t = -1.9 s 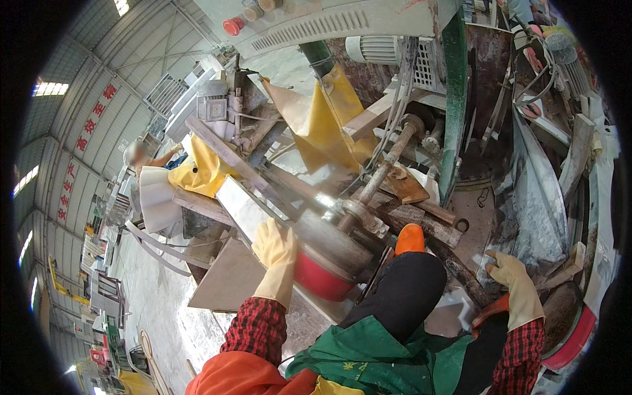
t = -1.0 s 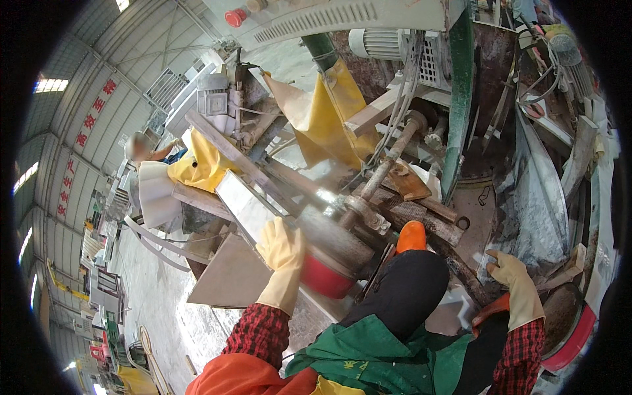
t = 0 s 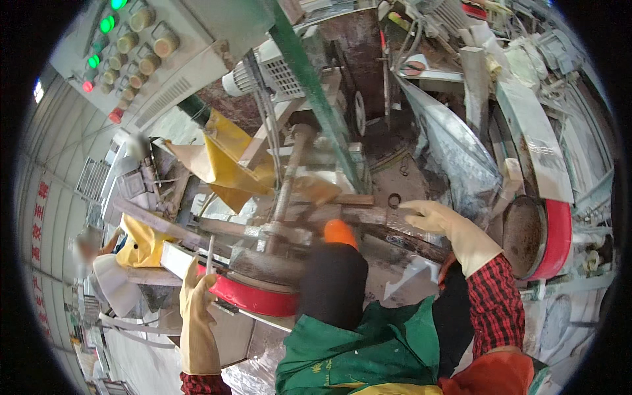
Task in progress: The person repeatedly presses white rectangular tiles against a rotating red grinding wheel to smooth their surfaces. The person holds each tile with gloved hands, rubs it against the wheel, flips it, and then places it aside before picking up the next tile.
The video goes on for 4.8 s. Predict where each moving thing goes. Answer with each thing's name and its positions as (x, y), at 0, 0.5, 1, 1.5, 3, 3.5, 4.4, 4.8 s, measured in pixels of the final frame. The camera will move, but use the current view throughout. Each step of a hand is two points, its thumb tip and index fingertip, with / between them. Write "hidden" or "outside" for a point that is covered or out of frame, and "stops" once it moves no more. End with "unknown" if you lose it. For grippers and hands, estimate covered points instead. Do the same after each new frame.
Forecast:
white rectangular tile: (209, 259) (441, 150) (554, 209) (559, 204) hidden hidden hidden hidden
left hand: (212, 277)/(194, 257) (425, 191)/(434, 138) (221, 227)/(208, 210) (221, 254)/(207, 245) (209, 257)/(200, 256) (211, 258)/(202, 258) (218, 261)/(206, 259) (221, 261)/(207, 259)
right hand: (407, 219)/(400, 203) (440, 161)/(456, 142) (555, 214)/(562, 213) (539, 215)/(542, 207) (428, 237)/(426, 225) (428, 234)/(425, 223) stops

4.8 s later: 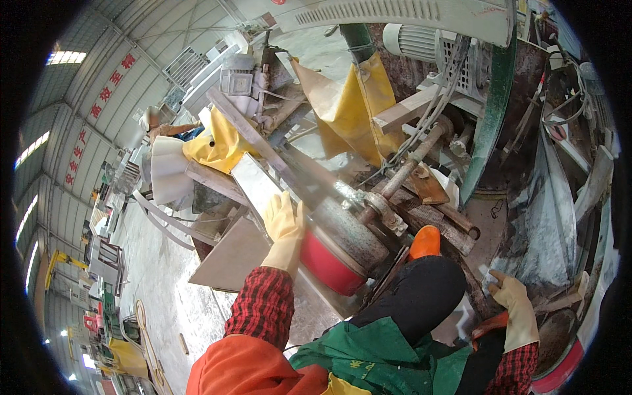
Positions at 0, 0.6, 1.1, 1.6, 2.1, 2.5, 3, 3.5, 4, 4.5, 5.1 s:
white rectangular tile: (275, 204) (274, 211) (278, 215) (282, 218) (289, 225) (292, 229) (295, 233) (279, 214) (453, 188) (587, 301) (582, 333)
left hand: (298, 206)/(284, 196) (301, 210)/(286, 198) (305, 213)/(293, 201) (310, 216)/(296, 203) (315, 221)/(300, 207) (314, 222)/(302, 208) (320, 226)/(305, 209) (303, 224)/(281, 204) (423, 212)/(428, 165) (477, 204)/(493, 167) (293, 197)/(281, 181)
right hand: (487, 286)/(489, 272) (487, 288)/(489, 273) (487, 287)/(489, 272) (487, 287)/(488, 272) (486, 287)/(489, 270) (486, 287)/(488, 271) (486, 286)/(487, 270) (490, 284)/(493, 271) (505, 239)/(499, 224) (577, 295)/(588, 295) (574, 344)/(576, 346)

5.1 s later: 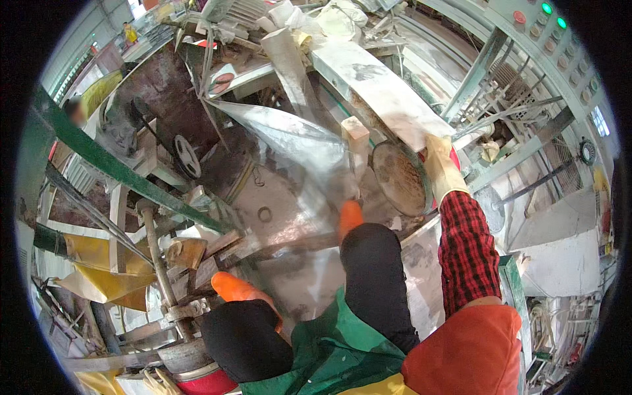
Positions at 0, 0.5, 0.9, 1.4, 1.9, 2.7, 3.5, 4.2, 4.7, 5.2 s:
white rectangular tile: (420, 128) (405, 126) hidden hidden hidden hidden hidden hidden hidden hidden
white rectangular tile: hidden hidden (144, 389) (148, 391) (150, 390) (156, 391) (161, 390) (163, 389) (167, 388) (170, 390)
left hand: (158, 366)/(144, 366) (162, 375)/(149, 374) (151, 371)/(143, 377) (153, 374)/(146, 378) (155, 373)/(148, 377) (160, 374)/(151, 378) (163, 372)/(153, 376) (166, 372)/(154, 375) (168, 371)/(157, 374) (175, 372)/(163, 380)
right hand: (428, 137)/(433, 134) (297, 170)/(300, 159) (313, 238)/(306, 228) (306, 241)/(295, 229) (311, 232)/(303, 223) (305, 238)/(293, 229) (298, 243)/(286, 231) (297, 243)/(284, 233) (295, 244)/(282, 233) (297, 238)/(289, 227)

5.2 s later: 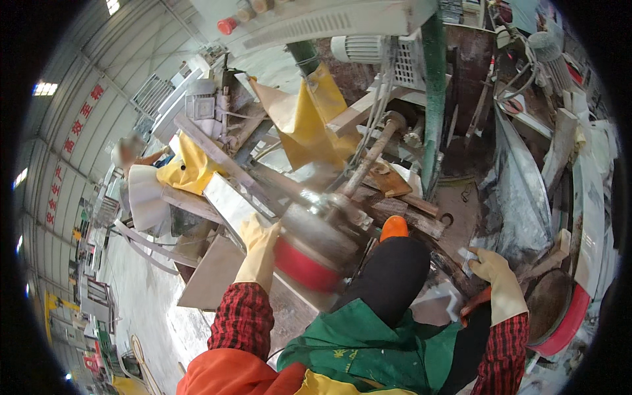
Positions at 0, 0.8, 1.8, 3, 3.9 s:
white rectangular tile: (256, 227) (467, 185) (579, 295) hidden hidden
left hand: (282, 226)/(261, 217) (453, 217)/(462, 170) (256, 208)/(246, 196) (265, 205)/(253, 199) (270, 210)/(256, 201)
right hand: (472, 264)/(472, 251) (489, 202)/(485, 189) (577, 304)/(583, 307) (465, 272)/(467, 257) (465, 273)/(465, 257)

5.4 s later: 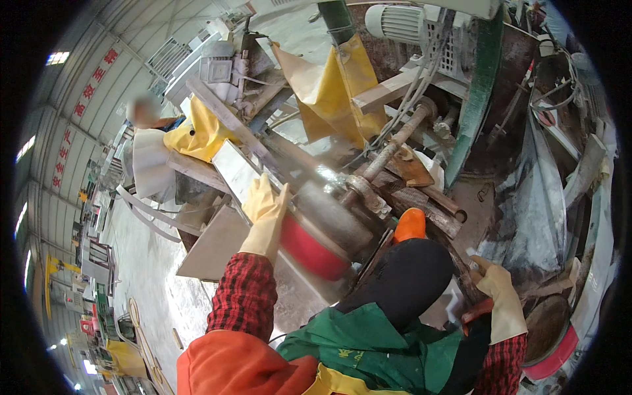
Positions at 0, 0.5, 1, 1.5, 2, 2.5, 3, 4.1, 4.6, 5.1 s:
white rectangular tile: (259, 195) (245, 188) (355, 157) (561, 256) (570, 339) (570, 337) (570, 333) hidden hidden hidden
left hand: (285, 189)/(266, 178) (270, 193)/(246, 176) (363, 174)/(356, 132) (442, 178)/(451, 140) (272, 172)/(262, 162) (274, 177)/(262, 167) (277, 180)/(264, 171) (265, 174)/(251, 169) stops
right hand: (473, 275)/(475, 257) (473, 272)/(476, 254) (480, 201)/(466, 191) (562, 265)/(568, 262) (567, 344)/(571, 347) (567, 341)/(567, 346) (564, 336)/(561, 341) (491, 273)/(494, 260) (493, 266)/(489, 260) (495, 277)/(490, 266)

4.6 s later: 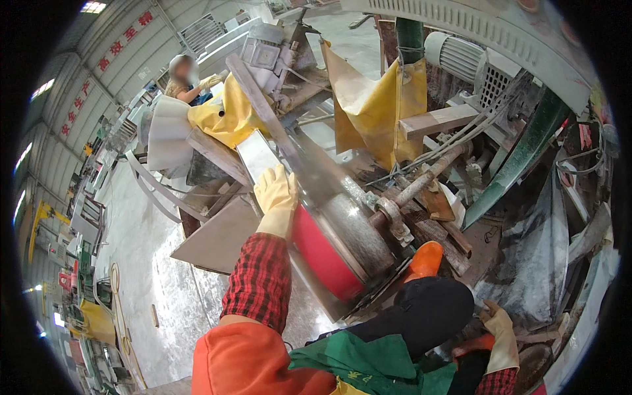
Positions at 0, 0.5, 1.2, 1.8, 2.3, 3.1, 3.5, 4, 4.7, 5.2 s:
white rectangular tile: (271, 180) (272, 181) (274, 186) (280, 189) (281, 193) (322, 197) (517, 249) (528, 274) (521, 279) (528, 268)
left hand: (293, 176)/(282, 169) (296, 178)/(283, 170) (297, 181)/(285, 172) (303, 184)/(289, 175) (313, 189)/(293, 176) (331, 231)/(316, 184) (493, 276)/(526, 243) (535, 253)/(526, 244) (535, 258)/(527, 261) (531, 244)/(525, 248)
right hand: (489, 309)/(487, 302) (488, 319)/(485, 307) (490, 308)/(485, 302) (489, 313)/(485, 304) (485, 314)/(486, 301) (492, 300)/(492, 286) (521, 274)/(520, 260) (531, 293)/(549, 274) (548, 285)/(550, 277) (532, 289)/(539, 270)

